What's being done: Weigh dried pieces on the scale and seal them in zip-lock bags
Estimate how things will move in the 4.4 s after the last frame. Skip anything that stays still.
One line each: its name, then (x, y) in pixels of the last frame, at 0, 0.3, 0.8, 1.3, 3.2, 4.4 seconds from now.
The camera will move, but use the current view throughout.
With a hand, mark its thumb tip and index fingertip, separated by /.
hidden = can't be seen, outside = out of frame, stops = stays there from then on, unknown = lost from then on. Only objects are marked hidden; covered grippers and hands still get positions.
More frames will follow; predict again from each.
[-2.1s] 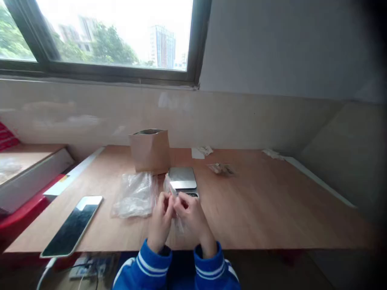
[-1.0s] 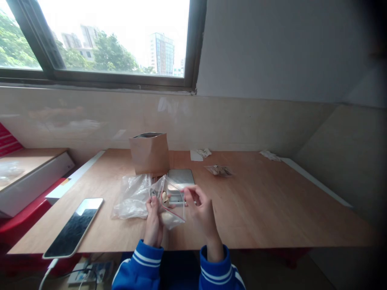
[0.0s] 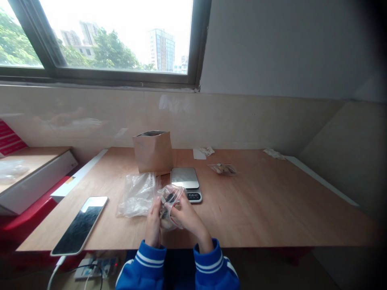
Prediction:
clear zip-lock bag with red seal: (170, 206) (165, 203) (165, 202) (150, 177) (148, 183) (150, 184)
dark brown dried peel bunch: (171, 198) (169, 199) (179, 185) (189, 184) hidden hidden
pale dried peel piece: hidden hidden (168, 204) (154, 179) (148, 184) hidden
pale rounded dried peel piece: hidden hidden (162, 215) (151, 188) (148, 193) (149, 193)
left hand: (160, 198)/(164, 194) (155, 197)/(159, 193) (151, 198)/(160, 191) (142, 177)/(150, 172) (142, 181)/(148, 177) (143, 181)/(148, 178)
right hand: (166, 205)/(167, 187) (163, 204)/(161, 194) (180, 187)/(182, 182) (194, 186)/(192, 183) (151, 189)/(146, 188) (154, 133)/(153, 135)

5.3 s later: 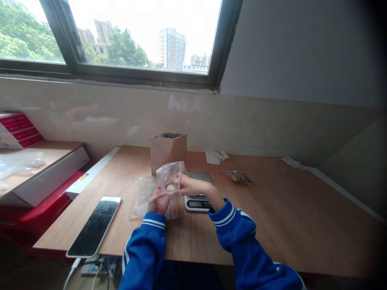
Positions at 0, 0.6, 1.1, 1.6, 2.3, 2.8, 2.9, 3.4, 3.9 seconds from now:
clear zip-lock bag with red seal: (170, 180) (164, 178) (163, 178) (174, 181) (176, 196) (183, 192) (183, 196) (171, 199) (171, 199)
pale rounded dried peel piece: (171, 188) (187, 121) (172, 135) hidden hidden hidden hidden hidden hidden
left hand: (166, 190)/(163, 175) (162, 187)/(159, 177) (162, 188)/(160, 179) (164, 190)/(164, 179) (164, 178)/(163, 177) (176, 204)/(172, 198) (171, 204)/(167, 198) (154, 200)/(140, 190) (177, 200)/(174, 187)
right hand: (170, 194)/(170, 192) (183, 126)/(185, 116) (175, 141)/(171, 137) (186, 166)/(181, 170) (177, 201)/(177, 203) (184, 197)/(185, 200) (183, 202)/(181, 202) (235, 181)/(236, 171) (251, 182)/(249, 176)

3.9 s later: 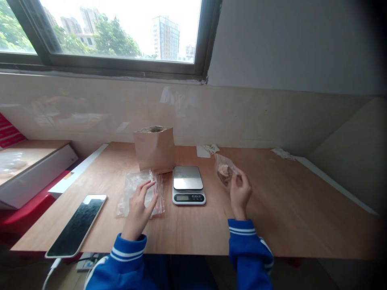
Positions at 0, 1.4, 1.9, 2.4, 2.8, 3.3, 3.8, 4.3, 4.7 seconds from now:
clear zip-lock bag with red seal: (226, 172) (180, 208) (181, 197) (179, 200) (178, 200) (171, 204) (169, 201) (141, 183) (141, 186)
tan and brown dried peel bunch: (224, 170) hidden (179, 195) (176, 202) (176, 203) (175, 202) (181, 188) (183, 176) (158, 124)
small brown dried peel piece: hidden hidden hidden (183, 217) (178, 216) (172, 215) (167, 215) (144, 194) (143, 194)
left hand: (160, 197)/(157, 184) (182, 202)/(179, 212) (160, 195)/(157, 209) (171, 201)/(183, 196) (168, 199)/(176, 195) (166, 200)/(170, 200) (159, 197)/(165, 193) (134, 185)/(142, 178) (137, 190)/(141, 182)
right hand: (236, 175)/(234, 169) (181, 205)/(178, 220) (206, 193)/(208, 207) (200, 196)/(195, 210) (188, 198)/(186, 193) (171, 214)/(167, 197) (182, 190)/(181, 181) (191, 176)/(186, 172) (162, 127)/(164, 118)

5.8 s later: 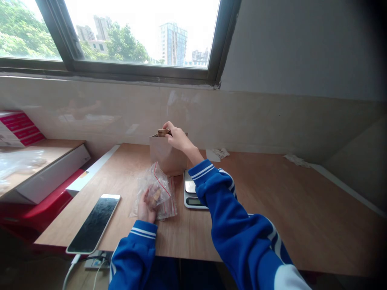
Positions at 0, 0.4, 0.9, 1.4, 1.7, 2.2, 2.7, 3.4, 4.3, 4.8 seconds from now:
clear zip-lock bag with red seal: (155, 188) (155, 187) (158, 189) (160, 190) (158, 190) (162, 188) (163, 188) (162, 192) (158, 195) (153, 195)
small brown dried peel piece: (156, 195) (156, 195) (160, 199) (162, 200) (178, 143) (171, 131) hidden hidden hidden hidden
left hand: (150, 191)/(154, 184) (150, 190)/(154, 184) (150, 188)/(155, 181) (154, 188)/(157, 185) (149, 189)/(155, 188) (152, 189)/(158, 188) (152, 188)/(159, 189) (155, 189)/(160, 188) (152, 191)/(154, 189) (145, 187)/(131, 179)
right hand: (167, 135)/(163, 130) (166, 136)/(161, 137) (167, 191)/(165, 190) (169, 195)/(170, 197) (187, 145)/(189, 147) (176, 132)/(173, 131) (180, 137)/(176, 133) (178, 169)/(178, 171) (202, 200)/(196, 200) (216, 205)/(206, 200)

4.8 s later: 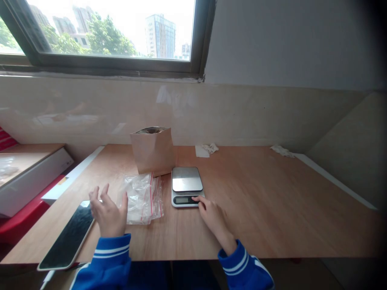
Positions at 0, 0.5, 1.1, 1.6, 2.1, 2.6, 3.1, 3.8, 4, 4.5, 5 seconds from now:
brown dried peel piece: hidden hidden hidden hidden hidden hidden hidden (164, 125) (195, 165) (188, 181) (185, 177)
pale and dark dried peel piece: hidden hidden hidden hidden hidden hidden hidden hidden (198, 164) (203, 178) (192, 178)
left hand: (127, 192)/(110, 184) (174, 217)/(180, 219) (175, 218)/(181, 221) (177, 221)/(183, 224) (151, 140)/(156, 133) (156, 132)/(156, 134) (164, 133)/(159, 134) (163, 115)/(161, 116) (197, 155)/(195, 157) (189, 168)/(188, 172) (185, 167)/(182, 170)
right hand: (203, 203)/(193, 199) (204, 203)/(194, 199) (228, 195)/(226, 186) (226, 196)/(225, 187) (227, 195)/(226, 188) (230, 195)/(226, 189) (229, 195)/(226, 189) (229, 193)/(225, 188) (222, 194)/(217, 186) (200, 182)/(205, 175) (208, 179)/(206, 175)

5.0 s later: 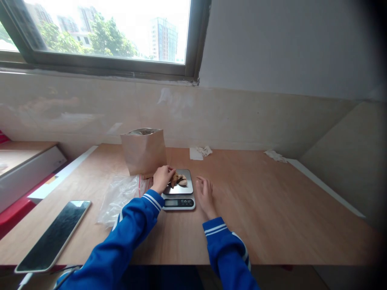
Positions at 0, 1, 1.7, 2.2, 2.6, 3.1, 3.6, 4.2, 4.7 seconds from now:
brown paper pouch: (145, 151) (150, 158) stops
cream dried peel piece: hidden hidden hidden hidden (162, 142) (179, 188) stops
left hand: (176, 170)/(174, 173) (152, 137)/(153, 139) (149, 152)/(149, 147) (144, 145)/(146, 143) (159, 148)/(160, 144) (176, 190)/(179, 189) (170, 189)/(175, 184) (160, 187)/(164, 184) (136, 201)/(138, 194)

